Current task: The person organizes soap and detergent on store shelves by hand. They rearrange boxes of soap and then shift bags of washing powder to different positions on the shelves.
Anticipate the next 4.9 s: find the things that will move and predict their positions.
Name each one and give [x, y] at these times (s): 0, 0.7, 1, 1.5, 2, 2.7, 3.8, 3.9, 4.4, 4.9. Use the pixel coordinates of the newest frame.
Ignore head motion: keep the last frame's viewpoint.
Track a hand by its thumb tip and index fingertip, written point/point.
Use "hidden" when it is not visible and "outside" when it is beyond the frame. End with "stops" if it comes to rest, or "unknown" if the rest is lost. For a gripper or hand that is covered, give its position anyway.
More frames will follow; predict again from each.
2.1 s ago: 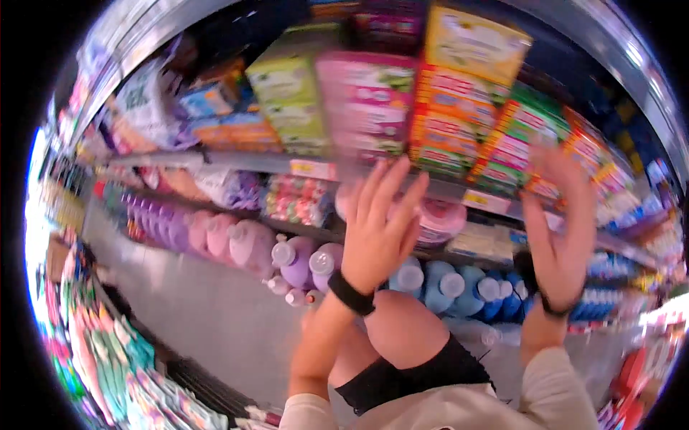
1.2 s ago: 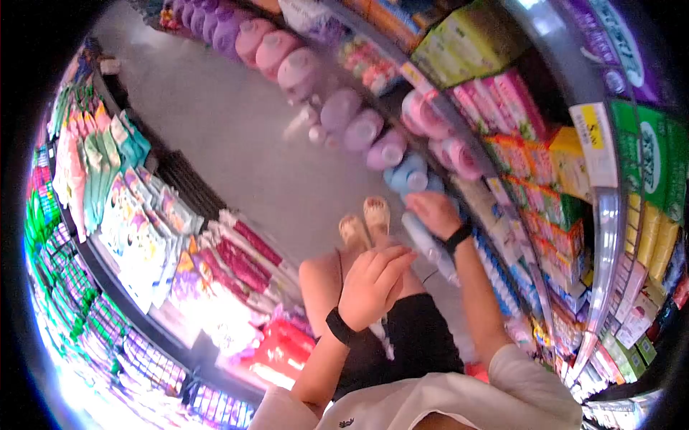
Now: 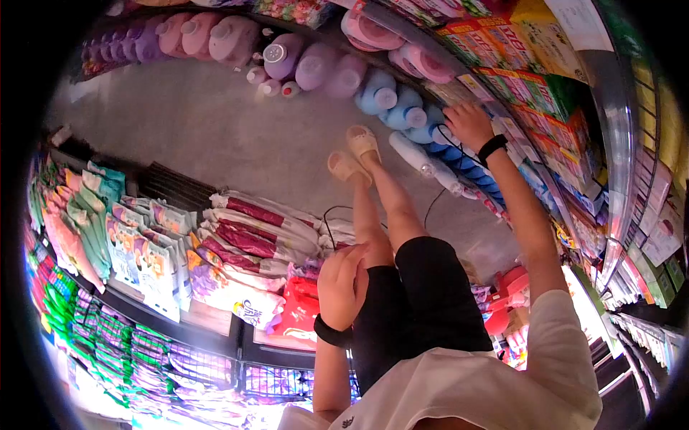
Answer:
left hand: [361, 264]/[365, 247] [353, 276]/[359, 260] [355, 307]/[360, 293] [329, 376]/[325, 368] outside unknown
right hand: [445, 123]/[447, 111] [493, 246]/[496, 242] [481, 304]/[479, 295] [508, 296]/[506, 292] [532, 315]/[533, 308] unknown

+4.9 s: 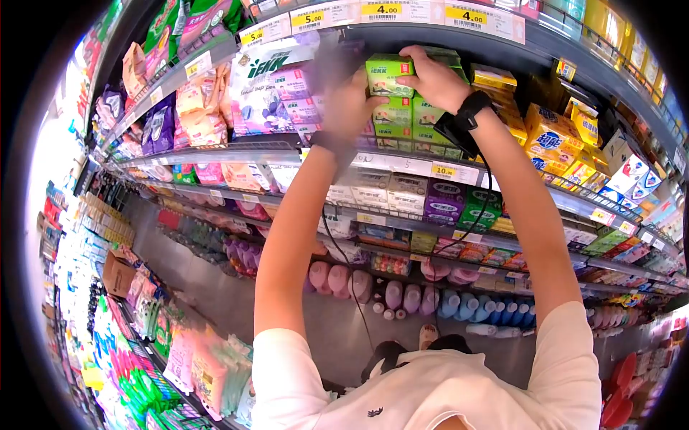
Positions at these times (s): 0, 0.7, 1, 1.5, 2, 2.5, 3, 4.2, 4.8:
yellow soap box: [493, 77] [493, 77] [493, 77] [493, 77] [493, 77] [493, 77] [490, 80] [513, 109] [508, 97]
left hand: [385, 99]/[374, 70] [397, 107]/[367, 59] [480, 146]/[490, 100] [485, 143]/[496, 113] [498, 144]/[502, 115] [519, 157]/[515, 122] [524, 150]/[517, 111] [493, 126]/[496, 102] [496, 105]/[500, 80]
right hand: [397, 78]/[402, 55] [471, 87]/[472, 64] [505, 148]/[502, 114] [510, 136]/[508, 122] [520, 148]/[520, 123] [505, 76]/[505, 55] [505, 94]/[494, 73] [526, 130]/[514, 90] [528, 96]/[515, 79]

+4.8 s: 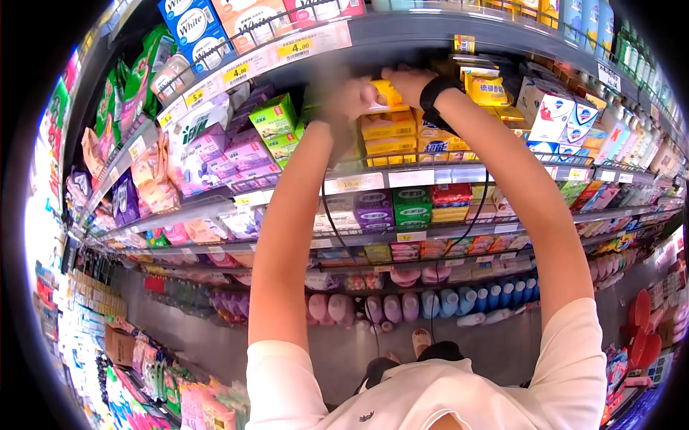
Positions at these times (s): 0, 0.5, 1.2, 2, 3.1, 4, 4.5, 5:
left hand: [372, 108]/[373, 83] [360, 103]/[360, 84] [370, 102]/[367, 83] [376, 112]/[376, 88] [314, 349]/[311, 341] [130, 395]/[127, 395] [116, 311]/[114, 309] [119, 281]/[117, 278]
right hand: [401, 86]/[386, 76] [402, 93]/[387, 72] [401, 144]/[385, 128] [403, 162]/[392, 137] [321, 330]/[317, 325] [190, 336]/[189, 332] [176, 285]/[177, 282] [158, 267]/[159, 265]

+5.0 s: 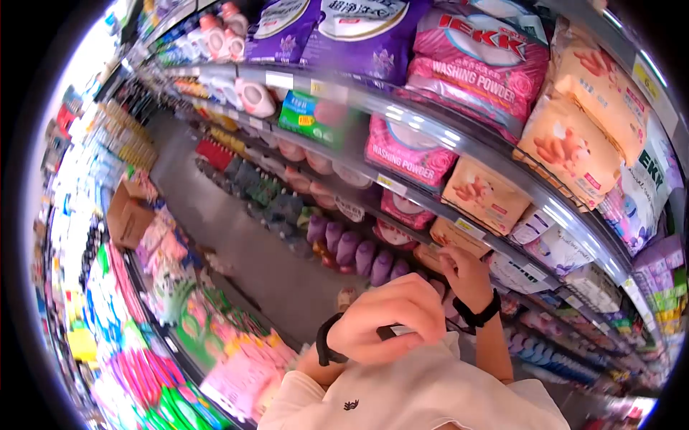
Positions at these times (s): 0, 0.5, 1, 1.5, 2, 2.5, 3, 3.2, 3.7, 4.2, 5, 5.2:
purple washing powder bag: [282, 26] [282, 26] [282, 26] [282, 26] [278, 21] [282, 22] [294, 23] [284, 22] [286, 24] [271, 22] [267, 20] [267, 17]
purple washing powder bag: [361, 34] [361, 34] [361, 34] [361, 34] [361, 34] [361, 34] [361, 34] [361, 34] [361, 34] [361, 34] [361, 25] [384, 32]
left hand: [416, 338]/[430, 338] [247, 226]/[254, 220] [244, 222]/[239, 208] [179, 141]/[175, 137] [246, 34]/[241, 27] [254, 24]/[257, 26] [265, 25]/[259, 20] [250, 40]/[242, 27] [256, 40]/[246, 30] [256, 38]/[244, 16] [272, 40]/[265, 14] [291, 24]/[294, 5]
right hand: [444, 258]/[445, 253] [335, 216]/[341, 211] [303, 200]/[306, 193] [238, 125]/[243, 120] [289, 19]/[315, 9] [285, 15]/[294, 3] [263, 7]/[260, 5] [265, 8]/[266, 9] outside [285, 1]/outside [314, 4]/outside [366, 6]/outside

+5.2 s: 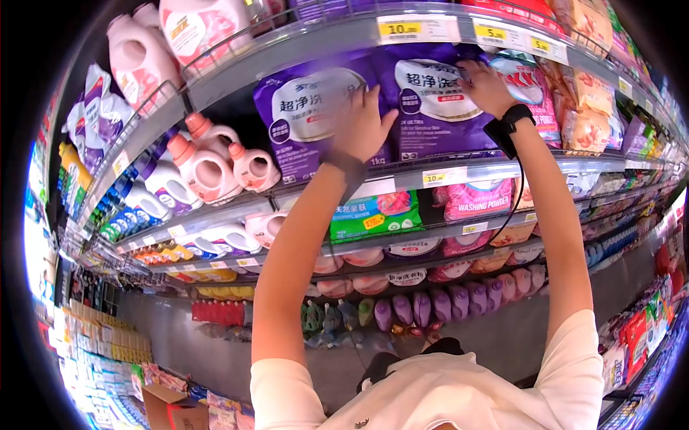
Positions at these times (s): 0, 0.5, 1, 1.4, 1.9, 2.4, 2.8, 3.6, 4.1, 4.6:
left hand: [391, 112]/[371, 86] [391, 60]/[372, 60] [372, 51]/[367, 51] [373, 58]/[362, 69] [382, 71]/[363, 81] [386, 92]/[372, 101] [386, 92]/[370, 94] [391, 110]/[375, 112] [397, 99]/[369, 79] [453, 157]/[437, 116]
right hand: [460, 81]/[458, 65] [480, 54]/[477, 52] [484, 55]/[484, 48] [487, 60]/[484, 63] [486, 81]/[490, 80] [489, 103]/[488, 107] [489, 101]/[487, 100] [490, 100]/[491, 100] [544, 218]/[544, 207] [473, 348]/[469, 346]

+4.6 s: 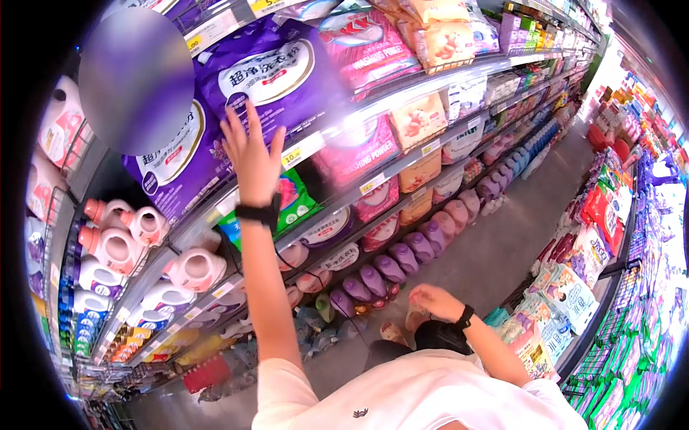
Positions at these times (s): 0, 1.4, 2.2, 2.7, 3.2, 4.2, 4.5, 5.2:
purple washing powder bag: [269, 84] [290, 110] stops
pink washing powder bag: [355, 150] [355, 150] [364, 158] [363, 161] [355, 165] stops
left hand: [282, 129]/[250, 102] [346, 196]/[340, 194] [326, 170]/[320, 173] [321, 176]/[317, 173] [309, 178]/[302, 173] [318, 178]/[317, 179] [317, 180]/[314, 179] [316, 171]/[311, 172]
right hand: [415, 298]/[410, 298] [414, 143]/[410, 142] [394, 137]/[395, 133] [394, 135]/[390, 133] [384, 135]/[388, 136] [385, 143]/[383, 144] stops

